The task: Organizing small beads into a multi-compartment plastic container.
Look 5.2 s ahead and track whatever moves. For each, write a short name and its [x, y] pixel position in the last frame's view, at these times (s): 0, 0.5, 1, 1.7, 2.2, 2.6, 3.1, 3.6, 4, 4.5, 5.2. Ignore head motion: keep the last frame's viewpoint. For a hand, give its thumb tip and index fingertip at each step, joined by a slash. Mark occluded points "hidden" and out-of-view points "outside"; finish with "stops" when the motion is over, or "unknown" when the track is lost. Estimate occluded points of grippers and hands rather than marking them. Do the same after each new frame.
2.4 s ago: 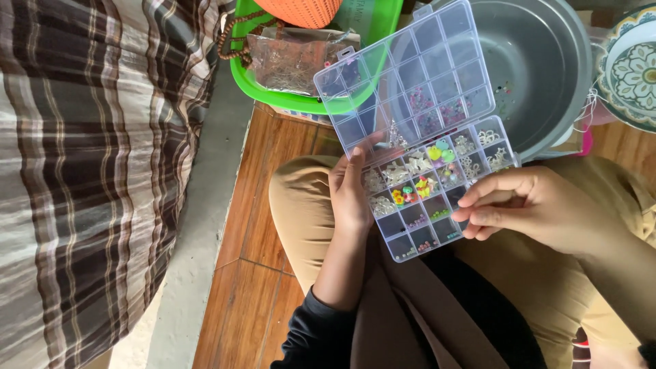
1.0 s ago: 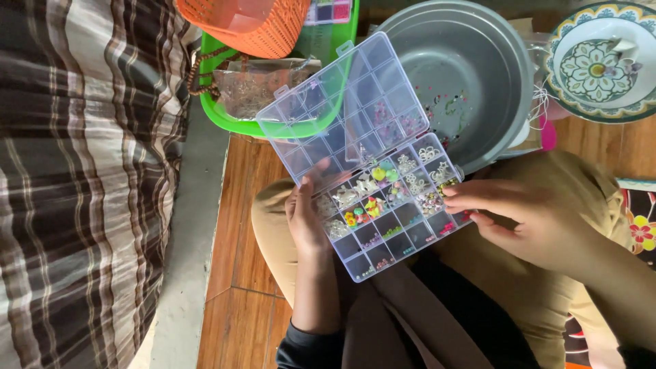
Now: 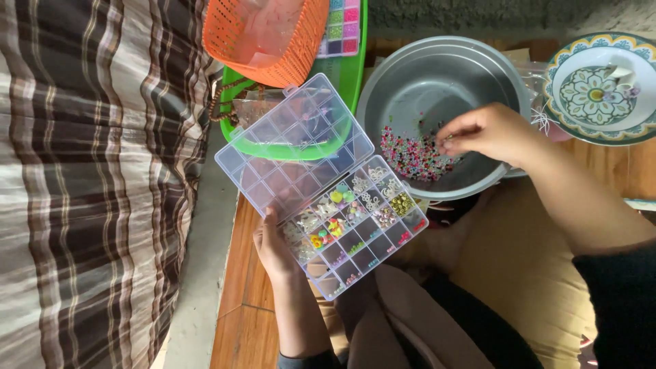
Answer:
clear plastic bead organizer box: [334, 201] [341, 203] [367, 193] [379, 194] [383, 194] [395, 194] [390, 195] [391, 195] [396, 198] [396, 199] [387, 194]
pinch of small colorful beads: [441, 145] [450, 152] [443, 217] [448, 250] [459, 241] [400, 256] [428, 245] [438, 250] [423, 244] [422, 245] [466, 245]
left hand: [266, 211]/[283, 195] [281, 211]/[296, 195] [304, 205]/[318, 189] [317, 203]/[333, 185] [321, 201]/[336, 185] [334, 198]/[351, 181] [329, 199]/[346, 182] [332, 200]/[347, 183] [335, 200]/[353, 187] [335, 199]/[354, 186] [325, 201]/[341, 185]
right hand: [446, 149]/[441, 140] [466, 151]/[452, 143] [458, 219]/[443, 212] [459, 251]/[449, 247] [469, 241]/[461, 235] [411, 264]/[399, 253] [437, 242]/[419, 239] [446, 251]/[434, 244] [433, 246]/[421, 242] [434, 249]/[421, 241] [479, 248]/[467, 241]

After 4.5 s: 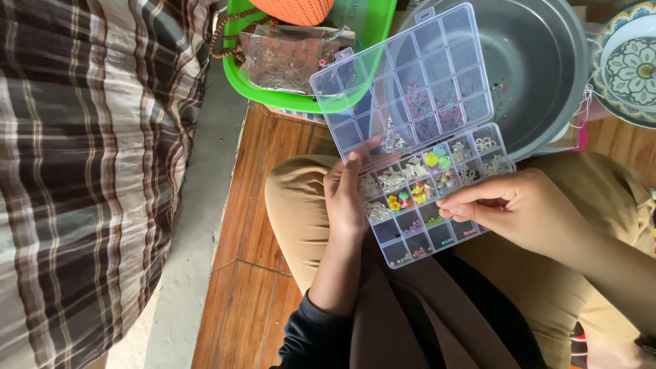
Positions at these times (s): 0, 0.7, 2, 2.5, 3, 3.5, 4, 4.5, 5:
clear plastic bead organizer box: [421, 160] [411, 154] [410, 156] [416, 153] [414, 151] [421, 150] [414, 153] [420, 155] [441, 156]
pinch of small colorful beads: [446, 210] [489, 213] [506, 193] hidden hidden hidden [462, 213] hidden hidden
left hand: [354, 157]/[375, 144] [343, 158]/[360, 142] [344, 159]/[363, 143] [349, 154]/[367, 138] [348, 153]/[367, 137] [354, 152]/[375, 137] [347, 156]/[368, 137] [355, 156]/[375, 139] [373, 154]/[394, 138]
right hand: [459, 214]/[445, 205] [503, 216]/[490, 209] [523, 190]/[509, 184] [453, 253]/[443, 251] [438, 234]/[432, 244] [413, 249]/[404, 252] [470, 197]/[435, 211] [475, 218]/[457, 229] [415, 223]/[396, 243]

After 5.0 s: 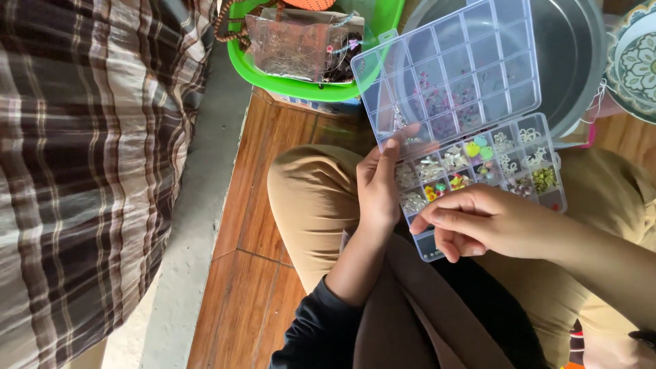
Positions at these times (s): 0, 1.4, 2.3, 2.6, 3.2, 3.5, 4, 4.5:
clear plastic bead organizer box: [463, 149] [454, 151] [466, 127] [464, 108] [459, 123] [458, 124] [440, 135] [439, 138]
left hand: [392, 145]/[414, 129] [384, 149]/[405, 132] [381, 140]/[404, 125] [388, 121]/[413, 105] [387, 115]/[412, 99] [387, 118]/[411, 98] [371, 133]/[393, 116] [368, 136]/[390, 118]
right hand: [435, 218]/[414, 238] [468, 213]/[451, 213] [458, 194]/[440, 199] [457, 170]/[442, 179] [446, 211]/[443, 222] [461, 196]/[449, 208] [479, 185]/[460, 188] [452, 221]/[435, 188]

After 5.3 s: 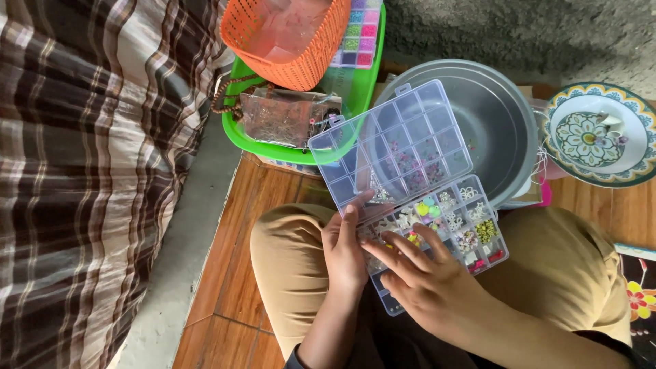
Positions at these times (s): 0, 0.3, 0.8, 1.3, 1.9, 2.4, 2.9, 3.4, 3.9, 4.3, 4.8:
clear plastic bead organizer box: [412, 211] [413, 214] [410, 212] [322, 218] [323, 223] [342, 224] [359, 222] [395, 213] [397, 213] [396, 213] [404, 216]
pinch of small colorful beads: hidden hidden hidden hidden [444, 185] [462, 177] [460, 203] [432, 267] [419, 296] [414, 299] [424, 289]
left hand: [351, 210]/[371, 193] [356, 209]/[376, 194] [351, 209]/[370, 194] [264, 226]/[281, 214] [270, 226]/[288, 212] [291, 224]/[307, 209] [306, 220]/[322, 205] [336, 207]/[356, 192] [336, 207]/[358, 192] [335, 208]/[357, 192] [343, 209]/[365, 195]
right hand: [388, 281]/[392, 273] [396, 279]/[395, 277] [398, 311]/[402, 302] [451, 198]/[452, 184] [451, 180]/[441, 177] [473, 181]/[463, 173] [476, 205]/[464, 195] [440, 266]/[429, 260] [425, 299]/[415, 292] [425, 299]/[411, 294] [434, 289]/[425, 288]

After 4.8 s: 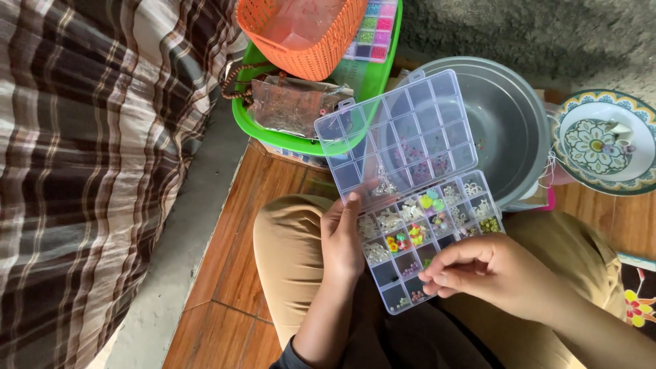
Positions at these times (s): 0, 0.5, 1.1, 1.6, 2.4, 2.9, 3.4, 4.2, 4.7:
pinch of small colorful beads: [430, 280] [428, 278] [446, 276] [439, 265] [449, 275] [467, 270] [459, 275] hidden hidden
right hand: [441, 280]/[431, 278] [439, 278]/[425, 275] [456, 274]/[441, 273] [454, 266]/[435, 261] [461, 275]/[444, 269] [481, 271]/[465, 260] [469, 272]/[453, 268] [442, 301]/[432, 302] [520, 263]/[508, 247]

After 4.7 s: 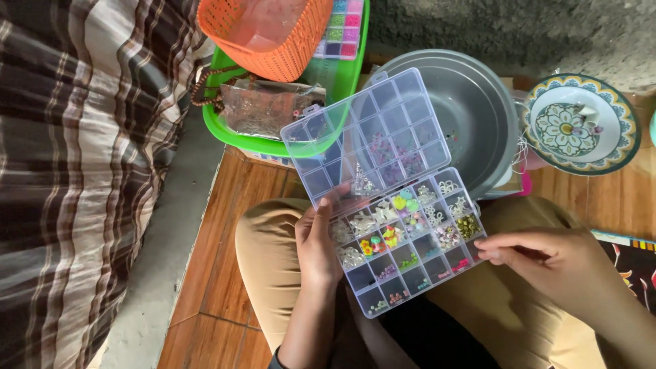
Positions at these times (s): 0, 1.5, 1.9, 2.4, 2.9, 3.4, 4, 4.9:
clear plastic bead organizer box: [388, 206] [391, 204] [383, 207] [401, 207] [400, 206] [402, 207] [403, 205] [393, 202]
left hand: [326, 202]/[345, 187] [329, 195]/[349, 180] [320, 202]/[341, 186] [342, 197]/[363, 182] [340, 196]/[362, 183] [339, 197]/[362, 182] [340, 194]/[362, 180] [330, 195]/[353, 181]
right hand: [498, 258]/[486, 243] [520, 266]/[513, 259] [484, 254]/[476, 252] [395, 299]/[385, 303] [413, 295]/[408, 294] [429, 296]/[424, 292] [407, 305]/[387, 295] [435, 349]/[459, 315]

